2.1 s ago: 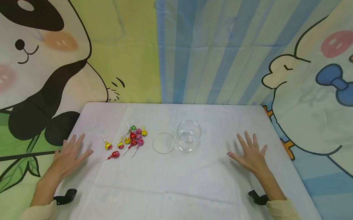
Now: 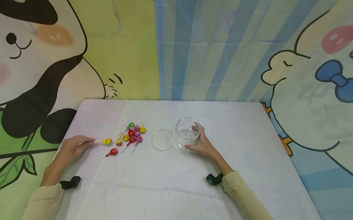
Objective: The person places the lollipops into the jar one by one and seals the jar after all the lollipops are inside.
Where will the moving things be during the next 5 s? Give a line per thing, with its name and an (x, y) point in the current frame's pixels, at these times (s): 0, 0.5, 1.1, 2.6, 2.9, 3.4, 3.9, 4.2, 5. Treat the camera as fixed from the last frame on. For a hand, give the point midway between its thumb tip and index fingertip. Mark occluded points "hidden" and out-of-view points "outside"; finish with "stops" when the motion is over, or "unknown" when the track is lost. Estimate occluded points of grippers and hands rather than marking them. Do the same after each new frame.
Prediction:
yellow lollipop: (108, 141) (116, 130) (156, 128) (187, 129) (190, 131) (187, 133) (183, 135) stops
left hand: (90, 144) (100, 132) (139, 128) (182, 124) (188, 126) (188, 128) (185, 129) (185, 130) (145, 148)

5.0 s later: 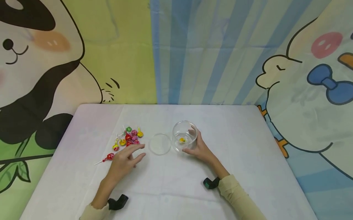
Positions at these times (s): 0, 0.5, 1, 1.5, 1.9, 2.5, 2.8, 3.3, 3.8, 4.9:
red lollipop: (110, 157) (110, 157) (110, 157) (110, 158) (111, 149) (140, 144) (152, 140) (178, 136) (185, 139) (180, 148)
left hand: (142, 152) (103, 161) (94, 167) (92, 166) (95, 157) (123, 141) (140, 137) (170, 130) (182, 133) (156, 134)

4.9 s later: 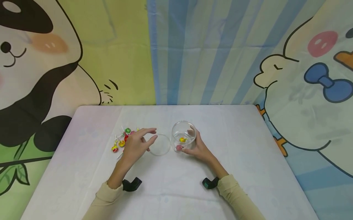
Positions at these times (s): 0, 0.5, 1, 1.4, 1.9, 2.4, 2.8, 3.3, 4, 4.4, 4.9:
yellow lollipop: (122, 144) (122, 144) (122, 144) (122, 144) (122, 144) (122, 143) (122, 137) (131, 137) (151, 135) (159, 134) (180, 133)
left hand: (155, 135) (127, 155) (122, 157) (114, 144) (115, 140) (114, 141) (107, 137) (115, 136) (138, 132) (146, 130) (171, 128)

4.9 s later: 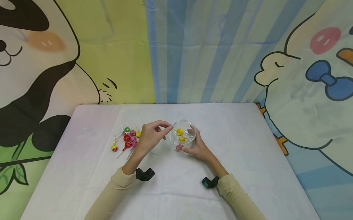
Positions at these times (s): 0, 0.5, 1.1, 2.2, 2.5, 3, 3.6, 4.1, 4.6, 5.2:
red lollipop: (127, 144) (127, 144) (127, 144) (127, 144) (127, 144) (127, 144) (127, 148) (128, 149) (150, 139) (183, 133)
left hand: (170, 128) (180, 130) (181, 132) (120, 157) (116, 159) (117, 160) (111, 159) (113, 149) (136, 137) (176, 129)

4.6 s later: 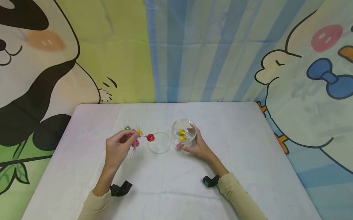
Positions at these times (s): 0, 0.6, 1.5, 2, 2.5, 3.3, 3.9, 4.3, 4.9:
red lollipop: (150, 137) (183, 132) (183, 135) stops
green lollipop: (127, 128) (127, 128) (127, 128) (127, 128) (127, 128) (127, 128) (127, 129) (119, 130) (129, 124)
left hand: (136, 136) (177, 128) (180, 132) (162, 134) (132, 152) (113, 136) (113, 135) (109, 128) (118, 122)

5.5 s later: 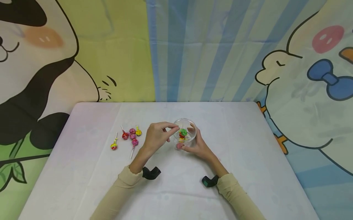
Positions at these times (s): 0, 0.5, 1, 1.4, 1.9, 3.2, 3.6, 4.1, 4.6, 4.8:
green lollipop: (184, 132) (187, 135) (186, 136) (186, 140) stops
pink lollipop: (132, 131) (132, 131) (132, 131) (132, 131) (132, 131) (132, 131) (132, 131) (138, 128) (167, 128) (178, 132)
left hand: (176, 128) (183, 132) (181, 132) (154, 131) (129, 151) (124, 133) (122, 132) (127, 128) (157, 124) (171, 127)

